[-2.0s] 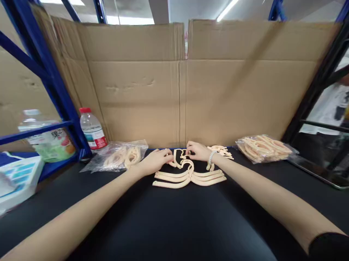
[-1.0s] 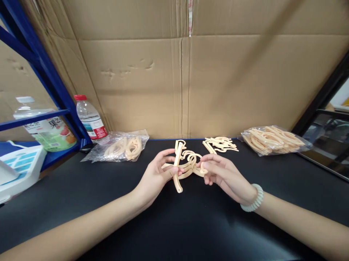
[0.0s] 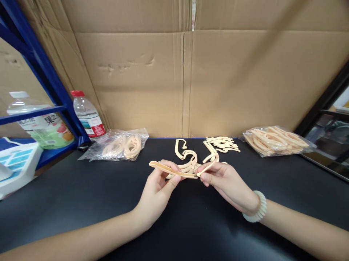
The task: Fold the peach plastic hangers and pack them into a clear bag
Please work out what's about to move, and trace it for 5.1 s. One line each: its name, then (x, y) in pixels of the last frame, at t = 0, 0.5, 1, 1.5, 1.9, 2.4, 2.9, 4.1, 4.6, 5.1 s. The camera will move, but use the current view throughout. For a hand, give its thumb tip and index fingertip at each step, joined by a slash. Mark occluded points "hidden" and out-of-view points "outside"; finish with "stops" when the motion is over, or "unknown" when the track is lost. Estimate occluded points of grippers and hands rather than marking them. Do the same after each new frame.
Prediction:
peach plastic hanger hook: (210, 161) (202, 159) (202, 159) (203, 161) (204, 162) (201, 163) (193, 167) (191, 164) stops
left hand: (182, 175)/(179, 175) (183, 176)/(179, 177) (185, 178)/(181, 179) (186, 180)/(182, 181) (189, 182)/(183, 182) (189, 179)/(185, 171) (196, 185)/(189, 183) (196, 182)/(188, 181) stops
right hand: (200, 176)/(200, 174) (198, 175)/(197, 178) (197, 174)/(201, 180) (197, 177)/(201, 182) (196, 178)/(202, 183) (196, 174)/(201, 183) (204, 162)/(199, 163) (211, 157)/(208, 157) (211, 150)/(206, 154) (219, 147)/(214, 149)

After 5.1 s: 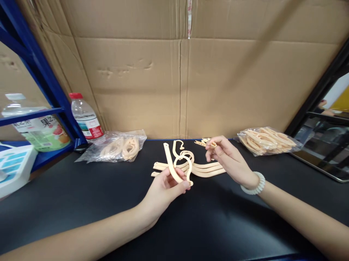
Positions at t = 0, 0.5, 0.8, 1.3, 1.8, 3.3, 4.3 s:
peach plastic hanger arm: (171, 168) (171, 167) (169, 167) (167, 168) (170, 169) (158, 153) (171, 179)
peach plastic hanger hook: (187, 163) (191, 161) (188, 165) hidden hidden (185, 141) (190, 159)
peach plastic hanger arm: (211, 146) (206, 147) (200, 148) (204, 157) (200, 165) (202, 163) (207, 179)
left hand: (193, 182)/(184, 178) (191, 182)/(184, 178) (191, 182)/(182, 175) (190, 181)/(182, 175) (191, 186)/(182, 178) (167, 156)/(162, 154) (161, 178)/(159, 181)
right hand: (214, 146)/(209, 148) (208, 156)/(208, 143) (205, 158)/(202, 150) (194, 175)/(195, 170) (192, 183)/(188, 177) (211, 165)/(213, 163) (222, 175)/(224, 173)

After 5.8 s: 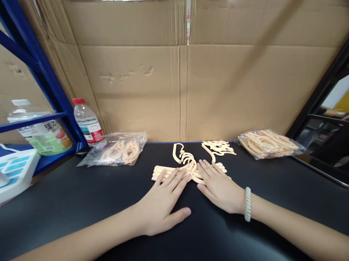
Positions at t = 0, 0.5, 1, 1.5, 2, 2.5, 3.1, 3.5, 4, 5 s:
right hand: (198, 184)/(196, 165) (197, 180)/(195, 163) (196, 180)/(194, 163) (193, 187)/(188, 173) (194, 200)/(191, 198) (194, 198)/(192, 198) (194, 198)/(191, 198) (194, 198)/(191, 198) (194, 198)/(191, 198) (190, 152)/(187, 154)

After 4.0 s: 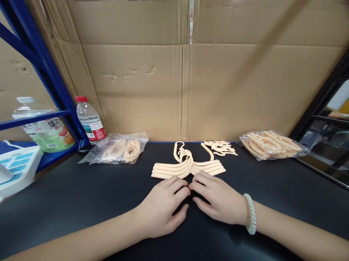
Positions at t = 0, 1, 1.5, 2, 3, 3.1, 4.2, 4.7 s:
peach plastic hanger arm: (175, 152) (175, 152) (174, 154) (162, 146) (175, 179) (175, 179) (169, 171) (173, 178)
peach plastic hanger hook: (182, 145) (182, 145) (178, 145) (178, 135) (200, 151) (202, 154) (199, 158) (196, 162)
left hand: (187, 205)/(191, 201) (170, 153)/(172, 152) (175, 147)/(172, 143) (170, 144)/(168, 140) (173, 168)/(171, 173) (174, 169)/(172, 173) (173, 172)/(168, 172) (176, 180)/(172, 181)
right hand: (195, 198)/(191, 197) (192, 151)/(189, 154) (175, 143)/(178, 141) (175, 135)/(177, 136) (198, 159)/(206, 170) (200, 157)/(207, 172) (196, 171)/(196, 177) (192, 176)/(192, 181)

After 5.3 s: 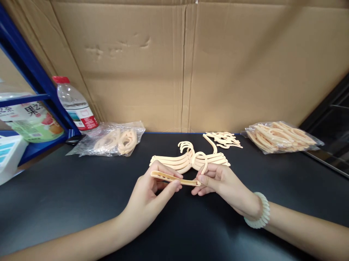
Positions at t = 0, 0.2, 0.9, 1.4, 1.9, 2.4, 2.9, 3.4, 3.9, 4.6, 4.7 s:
peach plastic hanger arm: (174, 180) (175, 180) (173, 177) (172, 171) (170, 171) (169, 170) (168, 170) (168, 169) (167, 168) (169, 173) (168, 172)
peach plastic hanger hook: (203, 160) (205, 161) (204, 161) (195, 165) (193, 163) (193, 162) (191, 162) (191, 163) (188, 169) (184, 181) (184, 181)
peach plastic hanger arm: (212, 143) (212, 143) (212, 143) (212, 143) (213, 143) (221, 139) (213, 152) (199, 156) (212, 162) (206, 170) (206, 171)
left hand: (179, 180)/(178, 182) (180, 179)/(178, 182) (178, 169)/(171, 166) (195, 187)/(184, 183) (194, 187)/(182, 182) (194, 185)/(181, 180) (193, 186)/(180, 179) (193, 187)/(180, 180) (192, 189)/(181, 182) (194, 199)/(184, 189) (193, 199)/(183, 190)
right hand: (194, 177)/(199, 180) (194, 176)/(199, 180) (195, 177)/(197, 180) (201, 165)/(195, 169) (222, 146)/(211, 148) (221, 140)/(217, 139) (219, 152)/(219, 149) (206, 167)/(203, 164) (197, 180)/(195, 177) (193, 194)/(192, 194) (192, 196)/(192, 195)

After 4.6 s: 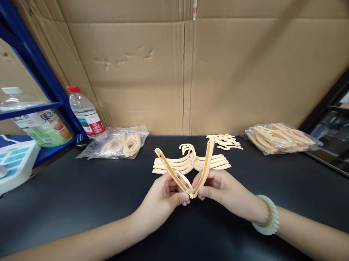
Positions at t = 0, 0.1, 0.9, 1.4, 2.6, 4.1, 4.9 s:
peach plastic hanger arm: (172, 173) (171, 172) (168, 169) (163, 172) (163, 165) (177, 169) (176, 153)
peach plastic hanger hook: (186, 180) (186, 180) (192, 175) (188, 173) (189, 152) (192, 151) (189, 140)
peach plastic hanger arm: (206, 169) (206, 170) (203, 168) (206, 172) (209, 171) (210, 169) (205, 153)
stack of peach plastic hangers: (193, 162) (193, 162) (193, 162) (193, 162) (193, 162) (192, 157) (189, 144)
left hand: (195, 196)/(186, 187) (194, 196)/(185, 188) (193, 190)/(182, 184) (191, 187)/(179, 183) (168, 164)/(164, 161) (187, 192)/(184, 163) (187, 168)/(181, 148)
right hand: (194, 191)/(193, 191) (193, 193)/(193, 192) (191, 190)/(193, 188) (187, 192)/(188, 188) (228, 175)/(227, 171) (202, 171)/(197, 155) (198, 156)/(194, 146)

